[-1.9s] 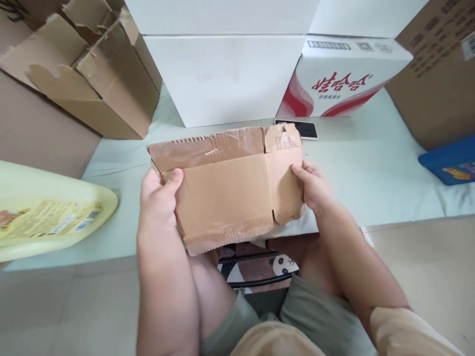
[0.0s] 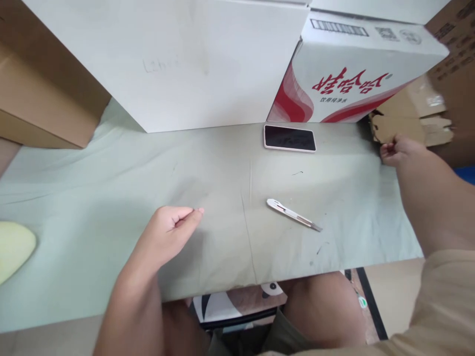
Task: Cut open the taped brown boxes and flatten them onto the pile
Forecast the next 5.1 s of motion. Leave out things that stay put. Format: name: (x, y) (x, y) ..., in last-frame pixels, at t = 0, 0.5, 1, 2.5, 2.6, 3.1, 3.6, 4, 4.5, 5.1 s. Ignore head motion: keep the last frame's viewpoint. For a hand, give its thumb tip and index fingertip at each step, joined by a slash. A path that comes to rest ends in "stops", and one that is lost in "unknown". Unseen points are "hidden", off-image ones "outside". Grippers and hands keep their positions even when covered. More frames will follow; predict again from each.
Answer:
small flattened brown cardboard box: (410, 119) (404, 115) hidden (391, 117) stops
brown box with torn corrugated seam: (45, 89) (45, 89) (45, 89) outside outside (223, 229) (207, 227) (221, 224) (226, 223) (217, 209)
left hand: (201, 212)/(171, 226) (201, 210)/(173, 223) (202, 205)/(174, 217) (55, 226)/(15, 273) (34, 225)/(7, 276) outside/(19, 194) (42, 247)/(116, 200) (134, 197)/(140, 195) (148, 207)/(164, 193) (124, 205)/(139, 186)

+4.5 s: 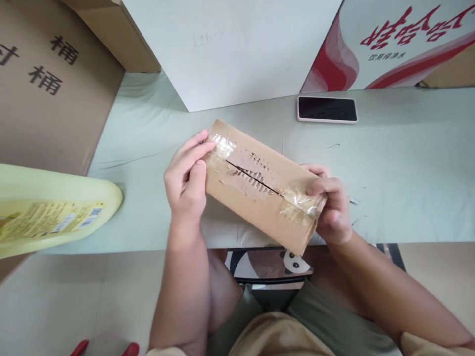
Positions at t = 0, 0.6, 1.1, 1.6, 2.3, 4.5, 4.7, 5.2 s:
brown box with torn corrugated seam: (260, 185) (252, 175) (233, 120) (267, 142) (247, 148) stops
white utility knife: (325, 178) (325, 178) (325, 178) (325, 178) (325, 178) (433, 235) (367, 233) (355, 236)
left hand: (204, 156)/(214, 148) (184, 157)/(193, 143) (188, 146)/(203, 157) (239, 172)/(230, 198) (236, 185)/(244, 165) (234, 176)/(237, 156) (237, 177)/(238, 156) (237, 178)/(237, 157)
right hand: (325, 214)/(304, 197) (324, 184)/(309, 165) (305, 221)/(283, 176) (310, 210)/(290, 175) (279, 215)/(276, 194) unknown

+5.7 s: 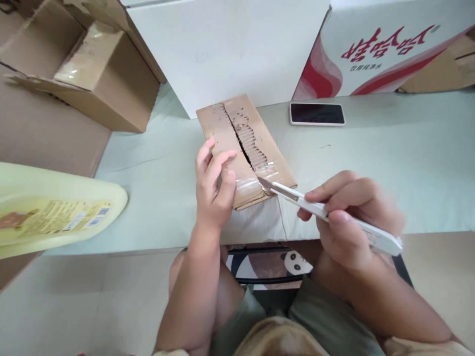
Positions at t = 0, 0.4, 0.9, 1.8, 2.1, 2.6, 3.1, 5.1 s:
brown box with torn corrugated seam: (245, 150) (245, 150) (245, 152) (246, 153) (246, 151) (253, 148) (246, 143) (274, 212)
white utility knife: (330, 216) (334, 215) (323, 217) (323, 219) (324, 217) (336, 213) (313, 211) (331, 140)
left hand: (233, 172)/(234, 157) (231, 172)/(235, 157) (231, 173)/(236, 157) (229, 171)/(237, 157) (228, 172)/(234, 156) (269, 209)/(247, 153) (240, 183)/(217, 153) (201, 172)/(229, 174)
right hand: (323, 210)/(319, 218) (328, 212)/(329, 222) (327, 215)/(322, 224) (329, 217)/(325, 224) (329, 216)/(327, 224) (347, 213)/(342, 223) (330, 228)/(326, 227) (339, 174)/(302, 162)

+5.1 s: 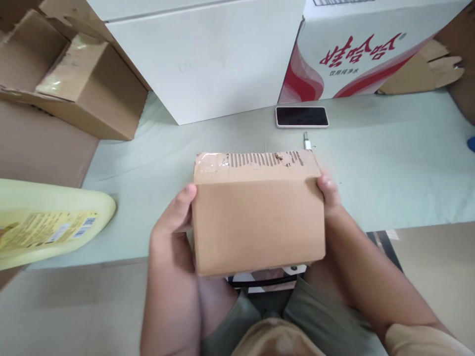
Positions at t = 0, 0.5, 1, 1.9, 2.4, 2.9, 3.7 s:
brown box with torn corrugated seam: (258, 216) (256, 223) (225, 180) (214, 158) (242, 166) (215, 173) (224, 193)
left hand: (185, 180)/(216, 179) (191, 208)/(220, 182) (158, 161)/(178, 158) (142, 161)/(163, 146) unknown
right hand: (317, 177)/(286, 165) (308, 175)/(286, 166) (296, 162)/(292, 154) (293, 164)/(298, 158) (245, 216)/(242, 201) (243, 234)/(244, 223) (293, 160)/(298, 157)

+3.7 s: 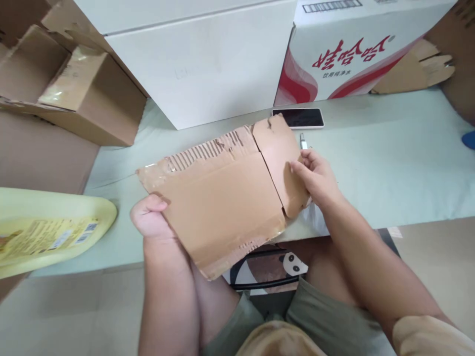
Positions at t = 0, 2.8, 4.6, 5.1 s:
brown box with torn corrugated seam: (223, 196) (412, 63) (401, 74) (401, 74)
brown box with shiny clear tape: (85, 95) (85, 95) (169, 161) (209, 188)
right hand: (290, 161)/(295, 158) (379, 88)/(386, 91) (182, 171)/(186, 170) (278, 204)/(261, 194)

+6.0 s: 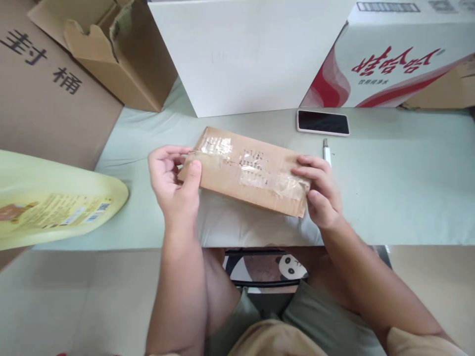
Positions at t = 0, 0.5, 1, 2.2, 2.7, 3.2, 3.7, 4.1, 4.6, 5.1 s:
left hand: (199, 160)/(178, 151) (207, 161)/(200, 144) (209, 161)/(205, 151) (204, 158)/(196, 146) (203, 157)/(200, 146) (203, 158)/(200, 145) (203, 158)/(198, 146) (202, 157)/(199, 145) (204, 159)/(200, 147) (198, 155)/(194, 150)
right hand: (307, 193)/(290, 174) (306, 204)/(292, 172) (301, 203)/(289, 175) (305, 206)/(291, 176) (311, 201)/(301, 175) (305, 197)/(301, 180) (314, 195)/(300, 175) (273, 202)/(263, 184) (266, 203)/(257, 181) (285, 198)/(273, 170)

